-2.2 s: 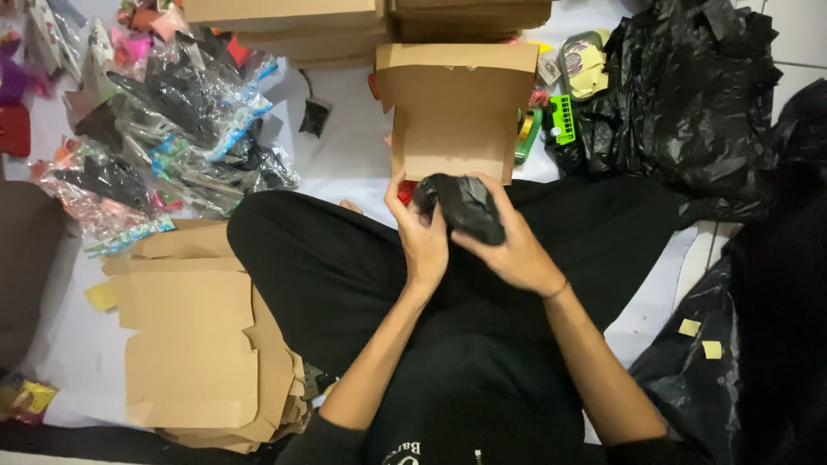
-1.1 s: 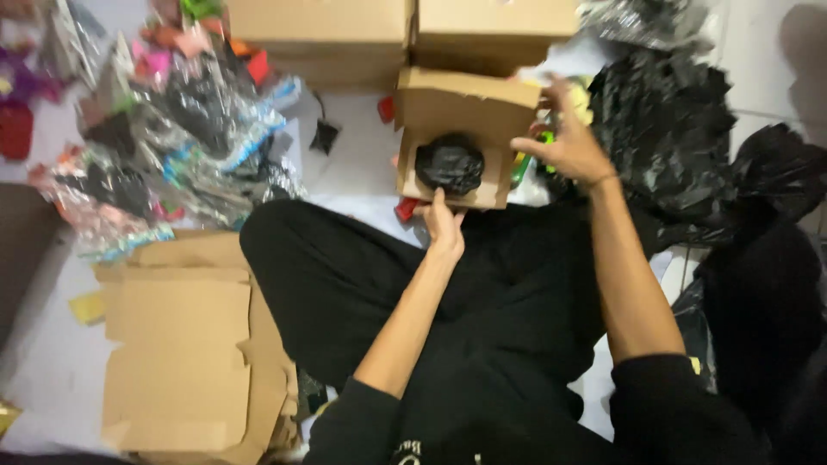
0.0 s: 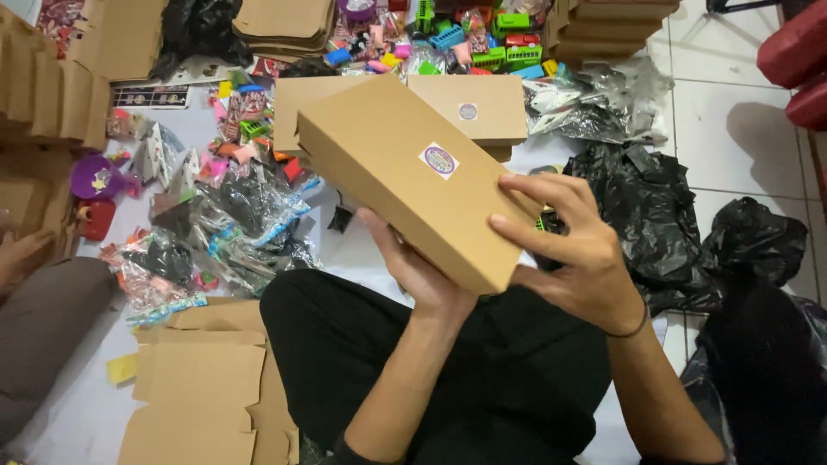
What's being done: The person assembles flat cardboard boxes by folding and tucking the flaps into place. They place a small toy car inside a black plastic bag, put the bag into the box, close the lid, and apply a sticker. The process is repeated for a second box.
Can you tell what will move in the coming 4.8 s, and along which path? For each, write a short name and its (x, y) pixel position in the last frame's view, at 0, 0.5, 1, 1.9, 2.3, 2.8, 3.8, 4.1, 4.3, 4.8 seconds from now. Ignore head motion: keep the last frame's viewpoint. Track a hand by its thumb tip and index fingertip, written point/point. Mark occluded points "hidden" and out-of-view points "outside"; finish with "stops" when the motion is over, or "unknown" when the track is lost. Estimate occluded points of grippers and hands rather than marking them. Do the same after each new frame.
brown cardboard box with sticker: (416, 181) (455, 213) (453, 242) (430, 258) (432, 246) (422, 219) stops
left hand: (360, 221)/(407, 178) (411, 247)/(439, 208) (414, 250)/(383, 177) (376, 276)/(375, 233) (373, 270)/(362, 249) (385, 239)/(382, 238) (510, 219)/(509, 221) (514, 223)/(515, 219) (514, 221)/(521, 206) (517, 223)/(521, 207)
right hand: (490, 283)/(487, 226) (476, 257)/(448, 173) (485, 268)/(444, 176) (462, 297)/(448, 239) (488, 265)/(482, 244) (460, 218)/(469, 204) (508, 237)/(507, 233) (506, 240)/(505, 237) stops

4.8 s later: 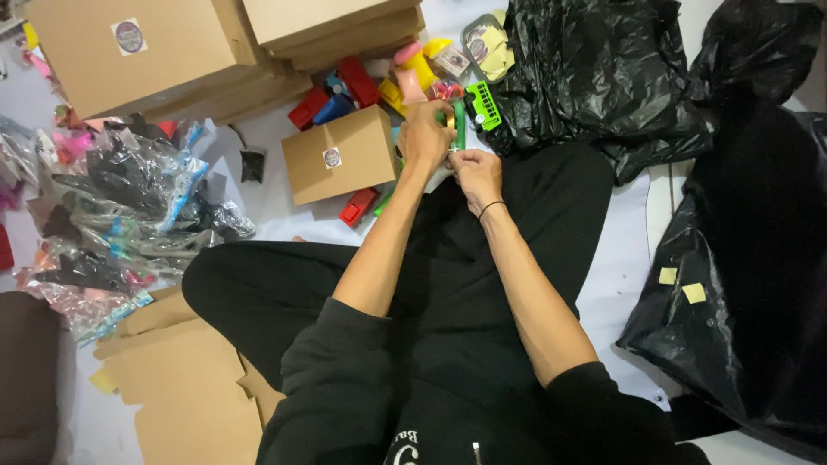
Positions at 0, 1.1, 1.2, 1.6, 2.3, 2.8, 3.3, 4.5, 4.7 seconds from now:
brown cardboard box with sticker: (339, 156) (339, 156) (339, 156) (339, 156) (339, 156) (334, 168) (316, 217) (254, 132) (253, 134)
left hand: (453, 134)/(452, 115) (449, 138)/(444, 144) (449, 141)/(443, 146) (440, 144)/(436, 148) (299, 178)/(291, 179) (313, 179)/(293, 188) (319, 274)/(220, 283) (213, 233)/(171, 209) (211, 237)/(175, 212)
right hand: (450, 159)/(451, 157) (454, 163)/(456, 159) (455, 165)/(457, 159) (455, 168)/(458, 161) (427, 181)/(445, 165) (366, 170)/(399, 132) (390, 206)/(422, 133) (332, 219)/(345, 204) (327, 217)/(343, 204)

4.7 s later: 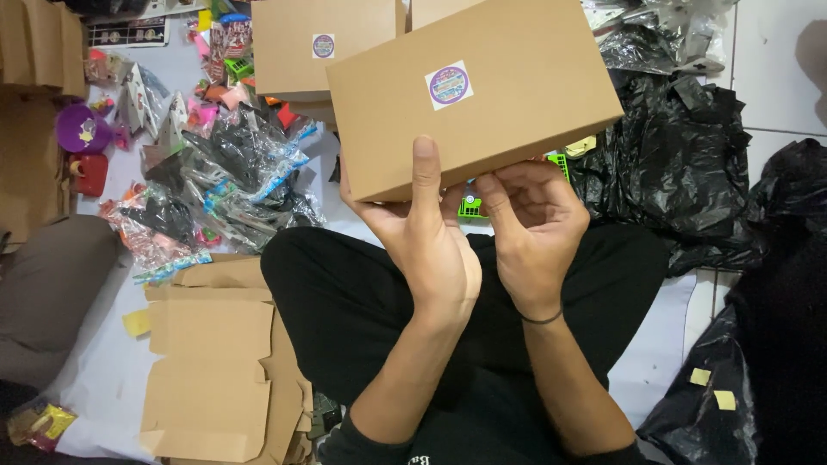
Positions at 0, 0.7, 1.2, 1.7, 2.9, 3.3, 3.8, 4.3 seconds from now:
brown cardboard box with sticker: (468, 98) (505, 100) (512, 172) (479, 149) (521, 293) (455, 222) (465, 217) (503, 187)
left hand: (426, 160)/(370, 141) (422, 167)/(393, 149) (415, 216)/(388, 182) (402, 204)/(378, 176) (427, 281)/(409, 236) (433, 271)/(363, 245) (446, 260)/(380, 233) (477, 224)/(414, 189)
right hand: (481, 184)/(497, 178) (500, 199)/(546, 154) (559, 226)/(581, 223) (471, 252)/(489, 227) (555, 303)/(536, 277) (522, 294)/(477, 272) (505, 276)/(471, 258) (529, 241)/(492, 226)

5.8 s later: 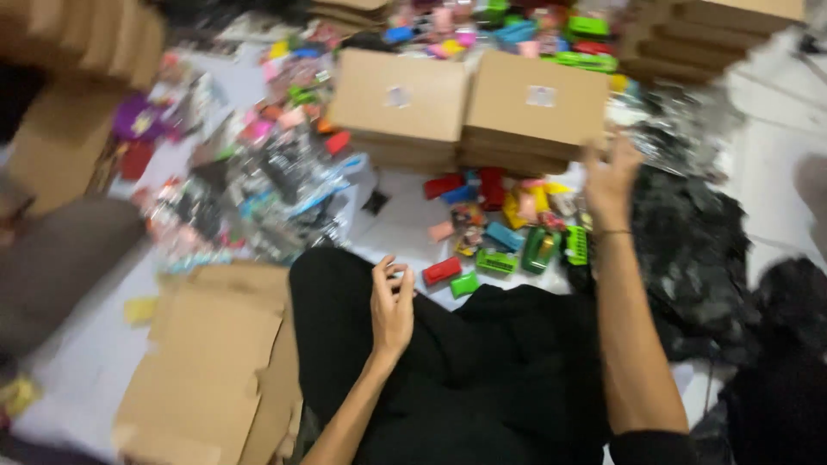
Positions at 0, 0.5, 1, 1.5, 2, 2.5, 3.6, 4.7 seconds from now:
bunch of flat cardboard box blanks: (200, 377) (200, 377) (211, 367) (197, 399) (169, 425) (230, 379) outside outside
left hand: (409, 272)/(393, 259) (214, 369)/(220, 366) (206, 442)/outside outside outside (204, 434)/outside outside outside
right hand: (590, 140)/(607, 126) (352, 258)/(344, 251) (292, 305)/(292, 280) (283, 304)/(280, 292) (255, 312)/(239, 292) (269, 289)/(269, 271) (272, 303)/(268, 290) (264, 292)/(238, 281)

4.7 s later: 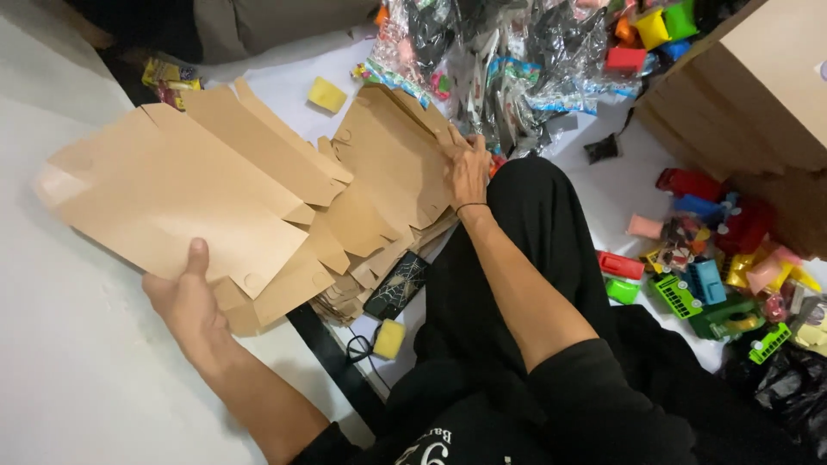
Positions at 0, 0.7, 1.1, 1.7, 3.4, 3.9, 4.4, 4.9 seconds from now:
bunch of flat cardboard box blanks: (194, 200) (175, 193) (167, 185) (151, 189) hidden (448, 218) stops
foldable cardboard box blank: (392, 155) (389, 142) (401, 165) (398, 139) (801, 395) (811, 429) (751, 395) (794, 446)
left hand: (192, 251)/(174, 240) (178, 253)/(152, 247) (153, 252)/(121, 250) (129, 256)/(85, 255) unknown
right hand: (447, 162)/(436, 134) (457, 152)/(451, 133) (456, 154)/(454, 135) (463, 144)/(449, 138) outside outside outside/(818, 449) outside

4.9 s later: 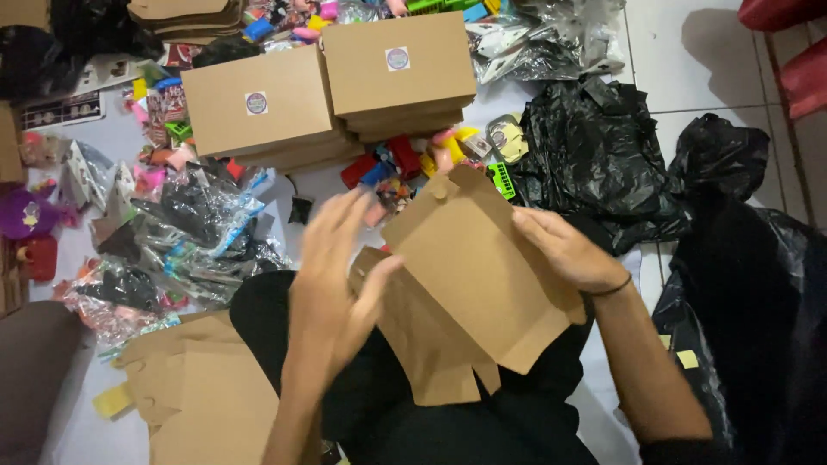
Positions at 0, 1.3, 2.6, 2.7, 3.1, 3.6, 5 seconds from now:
foldable cardboard box blank: (472, 284) (459, 278) (474, 328) (469, 320) (475, 330) stops
left hand: (396, 264)/(361, 201) (382, 241)/(385, 213) (397, 275)/(396, 247) (391, 269)/(385, 238) (487, 281)/(469, 265) (497, 257)/(492, 255) (505, 272)/(495, 267)
right hand: (519, 222)/(501, 224) (523, 223)/(508, 204) (526, 260)/(530, 220) (522, 250)/(532, 216) (527, 247)/(519, 249) (518, 251)/(512, 249) (507, 262)/(505, 257)

